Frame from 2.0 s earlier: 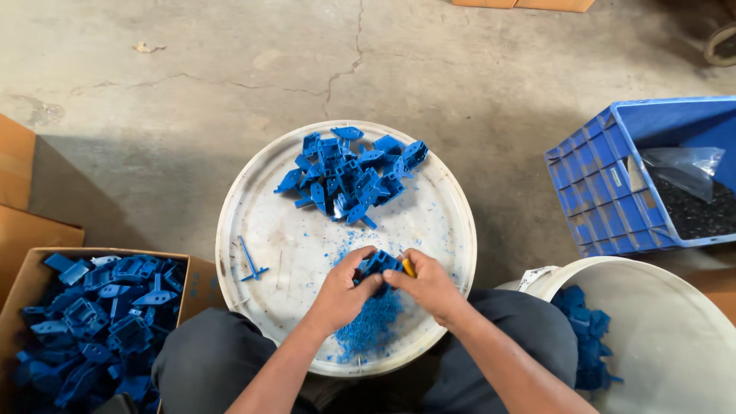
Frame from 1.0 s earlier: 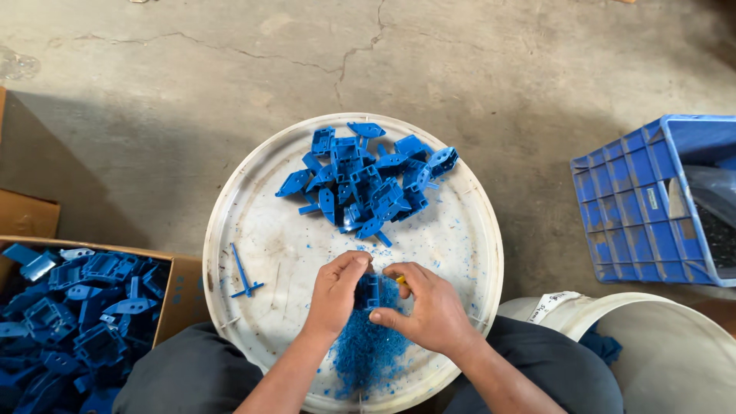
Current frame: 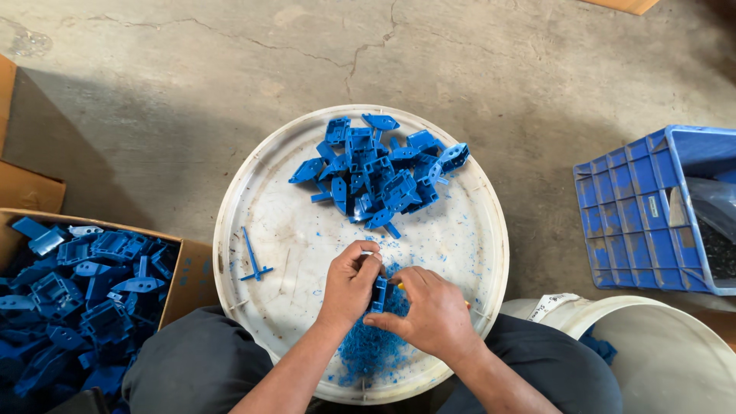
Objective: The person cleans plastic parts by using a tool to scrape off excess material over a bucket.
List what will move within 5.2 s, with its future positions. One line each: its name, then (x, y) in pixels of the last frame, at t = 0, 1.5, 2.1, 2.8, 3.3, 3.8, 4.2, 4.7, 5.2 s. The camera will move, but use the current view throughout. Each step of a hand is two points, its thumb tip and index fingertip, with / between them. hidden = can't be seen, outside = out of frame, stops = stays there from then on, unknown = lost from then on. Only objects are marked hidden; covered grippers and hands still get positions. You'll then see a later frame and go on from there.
blue plastic housing part: (377, 293) (381, 279) (383, 281) (387, 282) (388, 281) (389, 284) (382, 276) (389, 280) (390, 280)
left hand: (377, 257)/(383, 254) (369, 247)/(375, 247) (372, 250)/(382, 265) (377, 249)/(389, 265) (377, 249)/(387, 268) (379, 254)/(384, 275) (362, 249)/(370, 274) (373, 254)/(376, 276) (375, 254)/(375, 275)
right hand: (367, 324)/(396, 284) (386, 293)/(395, 287) (379, 303)/(412, 283) (378, 300)/(415, 290) (379, 302)/(412, 288) (380, 300)/(413, 301) (382, 298)/(406, 300) (379, 296)/(408, 280) (383, 296)/(406, 284)

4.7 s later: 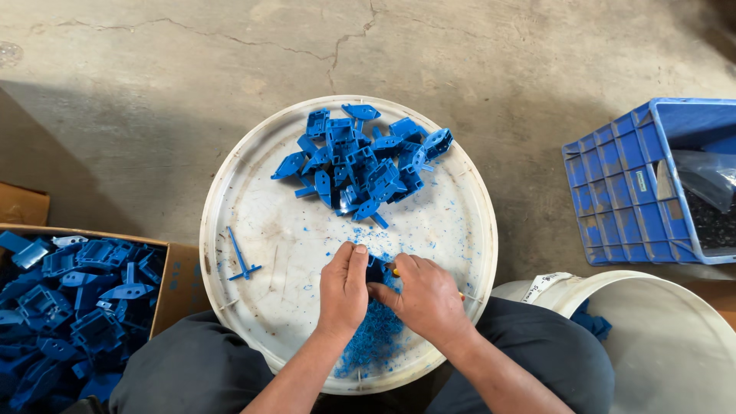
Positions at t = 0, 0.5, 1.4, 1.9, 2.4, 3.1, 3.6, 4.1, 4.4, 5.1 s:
yellow-handled scraping knife: (396, 271) (394, 277) (396, 268) (396, 277) (395, 277) (396, 274) (392, 272) (390, 275) (390, 276) (388, 288)
left hand: (360, 248)/(365, 269) (361, 247)/(364, 268) (363, 250)/(359, 251) (365, 264)/(365, 252) (365, 261)/(364, 252) (368, 255)/(367, 254) (371, 251)/(370, 265) (371, 251)/(370, 265) (371, 248)/(370, 264) (368, 244)/(367, 265)
right hand: (368, 289)/(397, 272) (372, 289)/(395, 275) (371, 282)/(396, 276) (367, 287)/(397, 280) (369, 284)/(395, 286) (369, 280)/(398, 279) (360, 322)/(389, 273) (361, 320)/(392, 279) (359, 322)/(392, 278) (358, 312)/(390, 290)

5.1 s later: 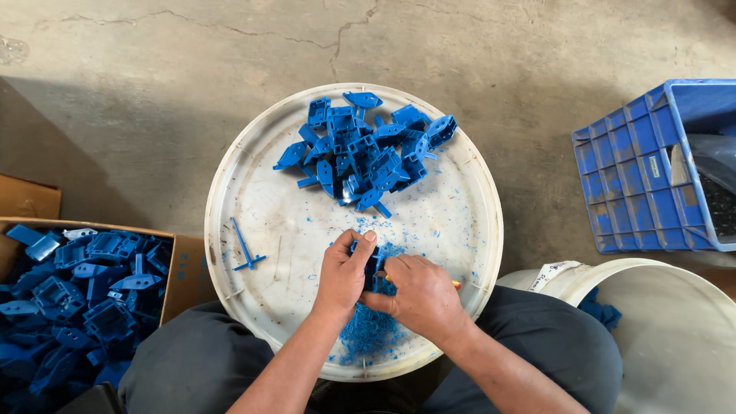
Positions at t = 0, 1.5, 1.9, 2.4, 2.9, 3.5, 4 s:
blue plastic housing part: (373, 268) (366, 257) (369, 255) (365, 253) (372, 268) (363, 268) (363, 258)
left hand: (371, 235)/(370, 255) (345, 233)/(350, 239) (346, 234)/(351, 238) (342, 225)/(351, 231) (367, 234)/(368, 247) (361, 229)/(361, 244) (351, 225)/(356, 240)
right hand: (361, 302)/(393, 281) (366, 285)/(399, 280) (367, 277)/(397, 277) (375, 278)/(396, 285) (391, 246)/(399, 249) (384, 274)/(396, 277) (360, 285)/(382, 265)

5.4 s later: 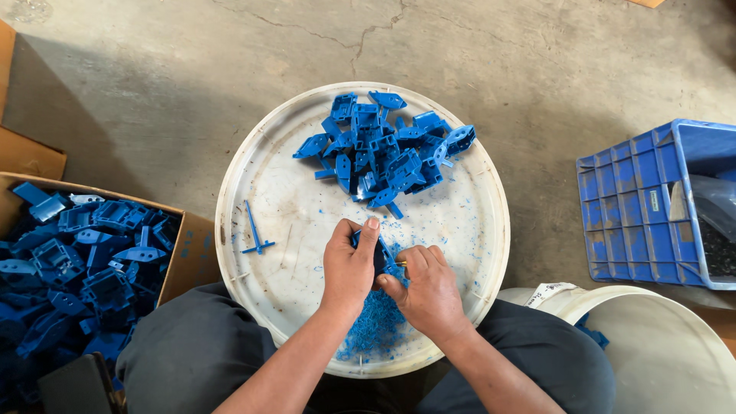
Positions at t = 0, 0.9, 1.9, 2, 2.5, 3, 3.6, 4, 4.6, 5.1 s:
blue plastic housing part: (375, 253) (375, 259) (380, 263) (380, 264) (380, 266) (383, 264) (385, 241) (387, 240) (382, 261) (378, 276)
yellow-handled scraping knife: (404, 263) (409, 272) (427, 272) (427, 272) (413, 273) (402, 280) (421, 260) (423, 260) (416, 268) (402, 271)
left hand: (372, 220)/(371, 242) (372, 224)/(369, 248) (386, 232)/(374, 251) (383, 228)/(374, 248) (389, 229)/(381, 247) (381, 222)/(375, 242) (392, 239)/(381, 219) (398, 263)/(396, 233) (384, 243)/(383, 233) (387, 233)/(385, 236)
right hand: (378, 278)/(399, 262) (376, 293)/(400, 267) (369, 298)/(404, 288) (370, 296)/(401, 288) (367, 298)/(401, 278) (370, 296)/(404, 286) (398, 263)/(406, 253) (403, 259)/(410, 249) (388, 272)/(399, 258) (367, 308)/(396, 272)

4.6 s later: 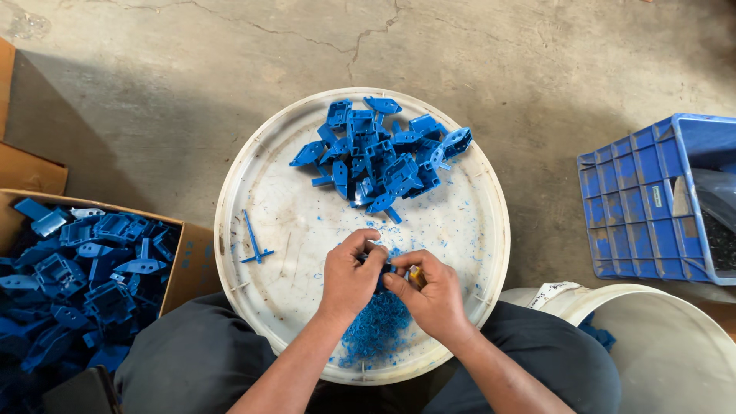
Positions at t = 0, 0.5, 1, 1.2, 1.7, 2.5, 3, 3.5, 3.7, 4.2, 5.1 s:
blue plastic housing part: (381, 268) (377, 283) (378, 286) (377, 286) (377, 287) (377, 287) (377, 284) stops
yellow-handled scraping knife: (415, 274) (400, 278) (399, 278) (398, 277) (397, 279) (394, 285) (394, 282) (389, 282) (390, 292) (390, 285) (392, 293)
right hand: (387, 279)/(397, 265) (366, 315)/(394, 279) (364, 317)/(396, 282) (363, 317)/(395, 281) (362, 315)/(394, 278) (362, 313)/(399, 289) (360, 310)/(392, 280) (360, 306)/(393, 285) (361, 305)/(394, 299) (361, 306)/(400, 293) (362, 306)/(398, 301)

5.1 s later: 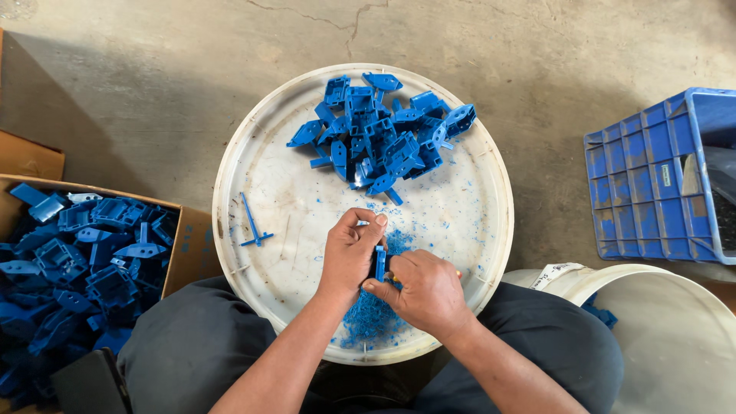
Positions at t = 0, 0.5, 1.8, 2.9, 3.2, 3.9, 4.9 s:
blue plastic housing part: (378, 263) (381, 254) (391, 258) (392, 257) (393, 257) (395, 240) (393, 234)
yellow-handled scraping knife: (394, 276) (410, 264) (412, 253) (408, 260) (408, 265) (413, 253) (411, 257)
left hand: (385, 219)/(380, 224) (376, 218)/(373, 218) (389, 227)/(391, 250) (393, 227)/(394, 250) (396, 227)/(397, 251) (384, 249)/(385, 247) (387, 247)/(384, 246)
right hand: (364, 289)/(401, 283) (383, 267)/(400, 263) (375, 297)/(414, 259) (371, 287)/(415, 268) (377, 281)/(411, 270) (385, 265)/(412, 257) (388, 257)/(415, 263)

